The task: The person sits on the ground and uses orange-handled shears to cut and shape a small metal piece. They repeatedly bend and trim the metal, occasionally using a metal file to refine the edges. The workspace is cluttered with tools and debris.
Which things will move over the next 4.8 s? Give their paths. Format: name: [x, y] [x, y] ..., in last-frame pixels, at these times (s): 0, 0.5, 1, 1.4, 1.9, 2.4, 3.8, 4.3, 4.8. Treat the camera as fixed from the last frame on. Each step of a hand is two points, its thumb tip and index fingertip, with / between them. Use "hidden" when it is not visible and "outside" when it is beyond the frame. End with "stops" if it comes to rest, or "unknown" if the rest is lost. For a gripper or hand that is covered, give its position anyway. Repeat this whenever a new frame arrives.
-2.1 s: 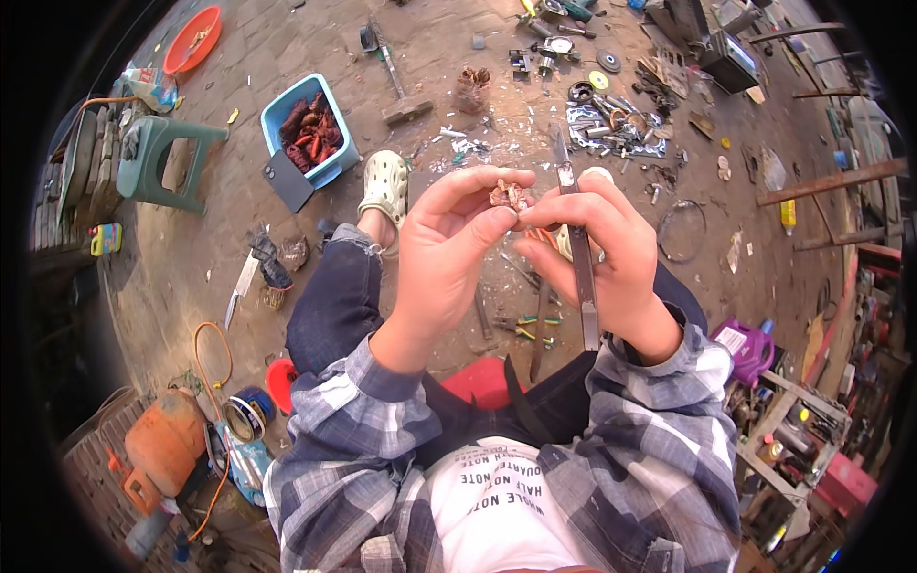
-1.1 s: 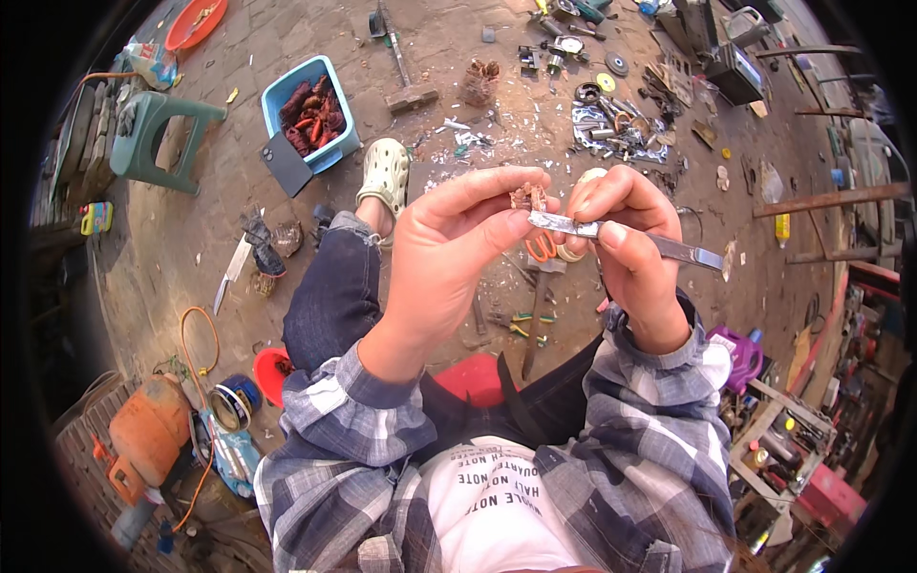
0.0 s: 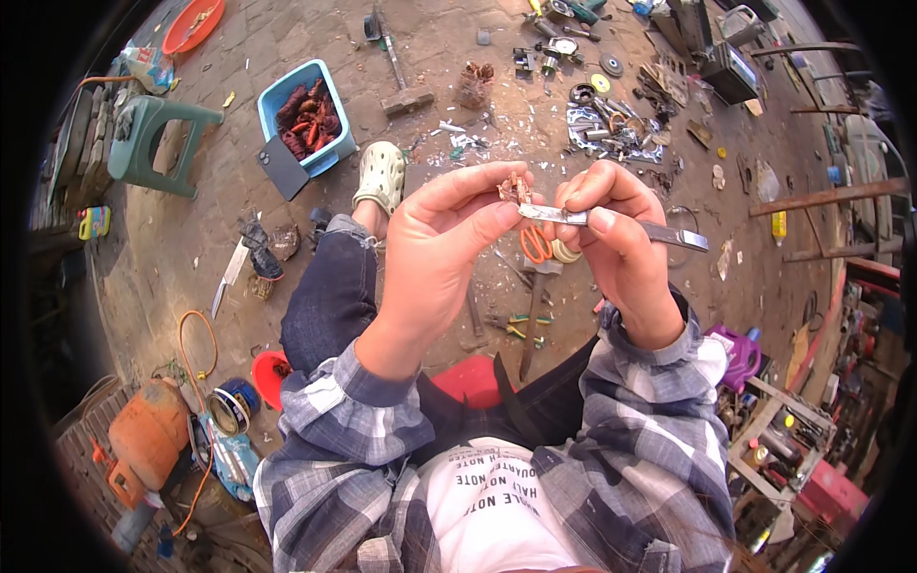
small copper-wound metal piece: [514, 189] [515, 193] [502, 182] [508, 180] [495, 171] [511, 186] [419, 152] [475, 161] [481, 147]
flat metal file: [613, 225] [598, 215] [586, 205] [598, 204] [587, 199] [597, 216] hidden hidden hidden
orange-handled shears: [529, 229] [529, 229] [529, 229] [529, 229] [529, 229] [529, 229] [529, 229] [533, 208] [590, 175]
left hand: [510, 212]/[513, 168] [507, 218]/[511, 173] [495, 197]/[505, 163] [505, 198]/[515, 163] [494, 187]/[504, 153] [506, 202]/[507, 161] [409, 162]/[414, 135] [479, 175]/[474, 141] [479, 164]/[470, 126]
right hand: [596, 216]/[573, 203] [584, 207]/[560, 198] [562, 191]/[545, 178] [575, 189]/[554, 183] [568, 188]/[550, 170] [542, 203]/[547, 185] [506, 307]/[510, 297] [533, 252]/[546, 238] [532, 223]/[557, 185]

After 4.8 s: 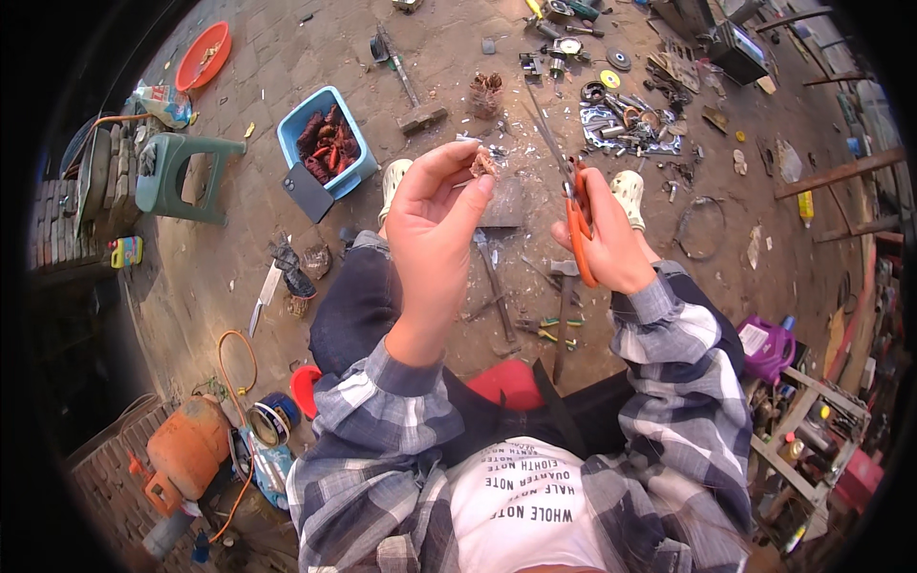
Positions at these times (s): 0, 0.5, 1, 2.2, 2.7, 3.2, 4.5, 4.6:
small copper-wound metal piece: [484, 163] [463, 157] [439, 147] [416, 156] [408, 146] [409, 115] [399, 126] [400, 125]
orange-handled shears: [570, 188] [584, 224] [577, 235] [555, 224] [569, 203] [564, 173] [520, 262] [524, 263]
left hand: [483, 181]/[471, 145] [463, 172]/[444, 144] [441, 165]/[421, 137] [389, 167]/[397, 142] [434, 153]/[393, 142] [427, 117]/[398, 122] [395, 138]/[387, 117] [395, 139]/[390, 118]
right hand: [547, 230]/[570, 190] [548, 239]/[582, 215] [553, 260]/[580, 231] [529, 245]/[560, 212] [551, 226]/[582, 202] [547, 195]/[572, 174] [561, 229]/[530, 333] [566, 224]/[534, 332]

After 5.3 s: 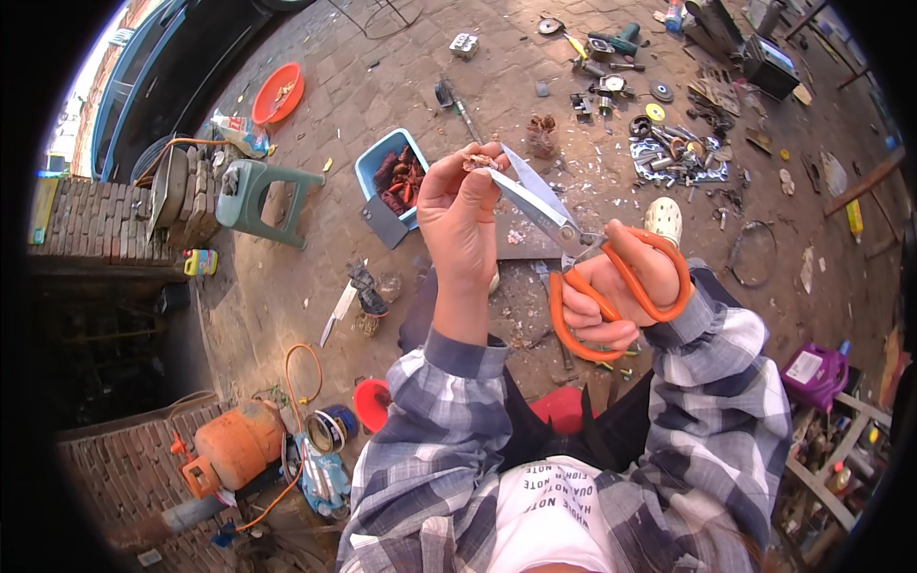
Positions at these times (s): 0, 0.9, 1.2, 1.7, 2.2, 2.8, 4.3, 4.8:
small copper-wound metal piece: [480, 163] [482, 177] [492, 180] [479, 191] [474, 199] [479, 186] [541, 207] [544, 203]
orange-handled shears: [572, 236] [569, 244] [570, 244] [570, 225] [567, 256] [552, 246] [583, 193] [586, 190]
left hand: [476, 171]/[467, 148] [460, 175]/[483, 153] [473, 180]/[500, 152] [459, 189]/[489, 166] [448, 201]/[479, 176] [462, 184]/[485, 166] [538, 207]/[552, 190] [546, 211]/[554, 182]
right hand: [611, 211]/[598, 312] [598, 244]/[599, 316] [590, 259]/[598, 307] [574, 269]/[596, 217] [567, 300]/[590, 273] [604, 221]/[591, 316] [559, 212]/[584, 194] [560, 210]/[586, 191]

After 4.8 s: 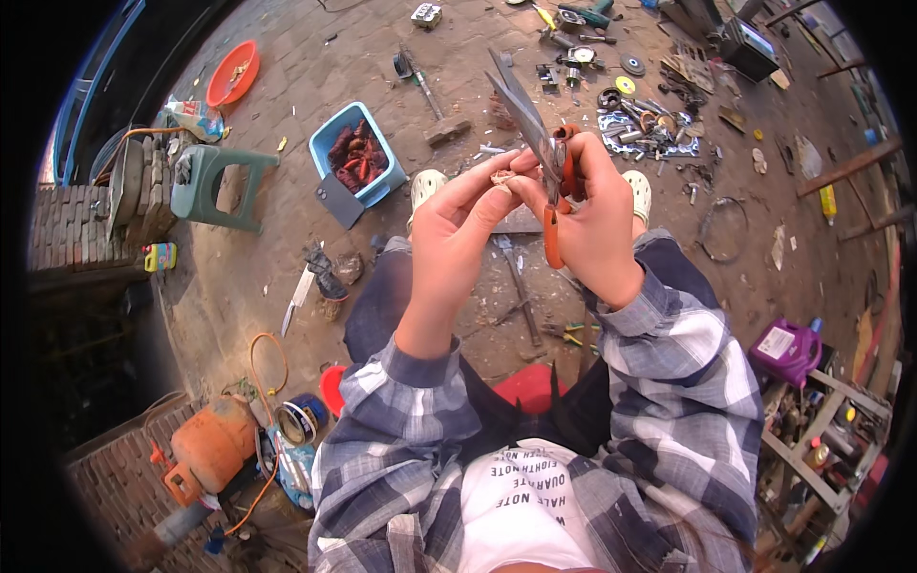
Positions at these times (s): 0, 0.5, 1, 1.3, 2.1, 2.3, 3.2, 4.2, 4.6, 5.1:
small copper-wound metal piece: [503, 179] [502, 189] [470, 182] [438, 176] [451, 178] [458, 190] [436, 217] [459, 223] [497, 221] [501, 250]
orange-handled shears: [550, 165] [551, 173] [547, 163] [540, 198] [560, 232] [562, 241] [553, 244] [512, 236] [562, 185] [550, 185]
left hand: [504, 189]/[515, 156] [510, 199]/[512, 173] [437, 174]/[471, 167] [412, 166]/[443, 168] [454, 196]/[454, 172] [457, 207]/[460, 184] [446, 227]/[445, 198] [464, 233]/[451, 203] [499, 235]/[495, 209] [499, 265]/[501, 246]
right hand: [521, 186]/[550, 166] [526, 185]/[551, 173] [516, 207]/[559, 170] [528, 234]/[569, 195] [546, 255]/[595, 243] [552, 266]/[601, 258] [554, 292]/[580, 230] [501, 276]/[532, 231] [512, 227]/[531, 216] [519, 252]/[535, 235]

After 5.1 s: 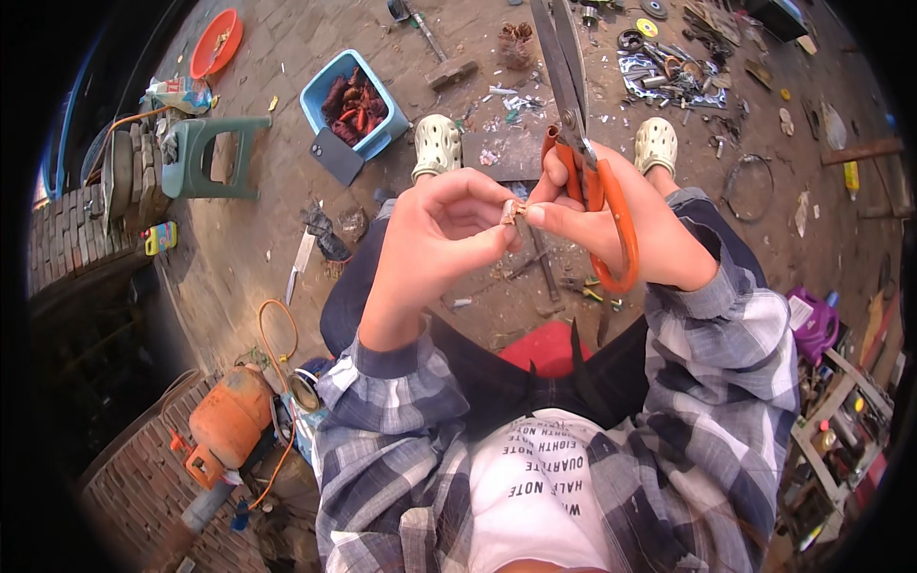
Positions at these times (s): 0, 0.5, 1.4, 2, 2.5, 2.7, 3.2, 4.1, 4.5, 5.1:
small copper-wound metal piece: [513, 212] [525, 208] [502, 201] [502, 191] [485, 215] [492, 230] [492, 230] [484, 177] [478, 151] [455, 133]
orange-handled shears: [575, 133] [598, 131] [616, 133] [569, 114] [571, 193] [571, 205] [558, 224] [594, 171] [590, 202] [548, 227]
left hand: [512, 231]/[514, 206] [517, 230]/[516, 193] [483, 210]/[499, 194] [479, 196]/[500, 183] [475, 224]/[480, 197] [480, 245]/[492, 203] [479, 236]/[493, 219] [492, 197]/[483, 174] [471, 169]/[474, 151] [461, 153]/[441, 120]
right hand: [535, 217]/[555, 194] [548, 214]/[571, 176] [556, 195]/[569, 162] [522, 180]/[545, 168] [561, 235]/[591, 151] [567, 243]/[591, 163] [551, 277]/[574, 189] [576, 227]/[605, 211] [567, 231]/[602, 225] [568, 230]/[596, 312]

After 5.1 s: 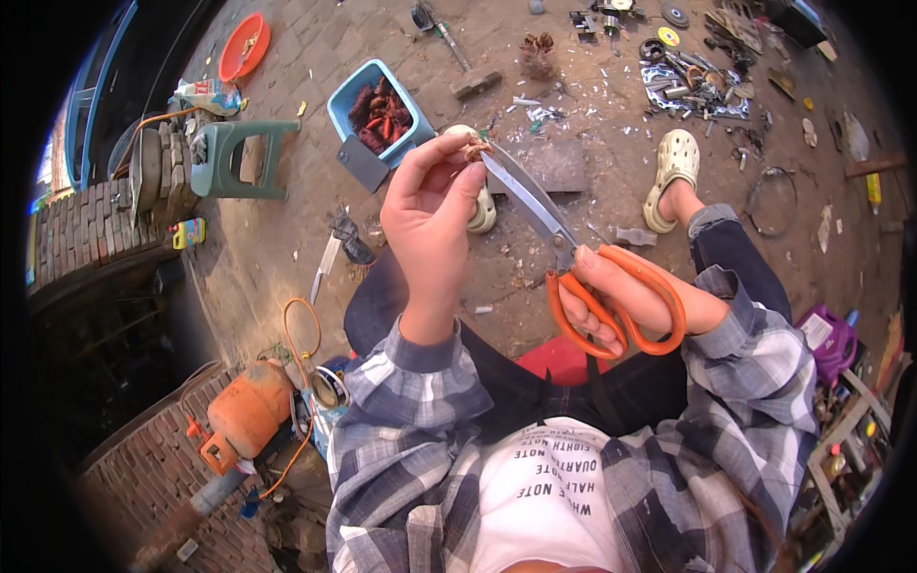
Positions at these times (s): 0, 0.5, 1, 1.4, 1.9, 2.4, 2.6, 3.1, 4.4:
small copper-wound metal piece: [474, 149] [476, 151] [493, 154] [485, 150] [485, 155] [484, 141] [489, 138] [500, 142] [459, 150]
orange-handled shears: [562, 242] [567, 238] [577, 224] [578, 233] [577, 233] [580, 215] [593, 217] [609, 216] [525, 187]
left hand: [480, 169]/[461, 136] [459, 149]/[468, 128] [465, 141]/[486, 130] [461, 142]/[482, 121] [468, 144]/[484, 124] [467, 135]/[480, 111] [472, 136]/[482, 111] [486, 147]/[491, 113] [449, 160]/[440, 134]
right hand: [579, 246]/[605, 325] [585, 247]/[617, 314] [596, 222]/[614, 299] [602, 223]/[628, 305] [602, 224]/[631, 303] [586, 227]/[626, 285] [598, 225]/[641, 285] [632, 224]/[646, 291] [519, 244]/[561, 177]

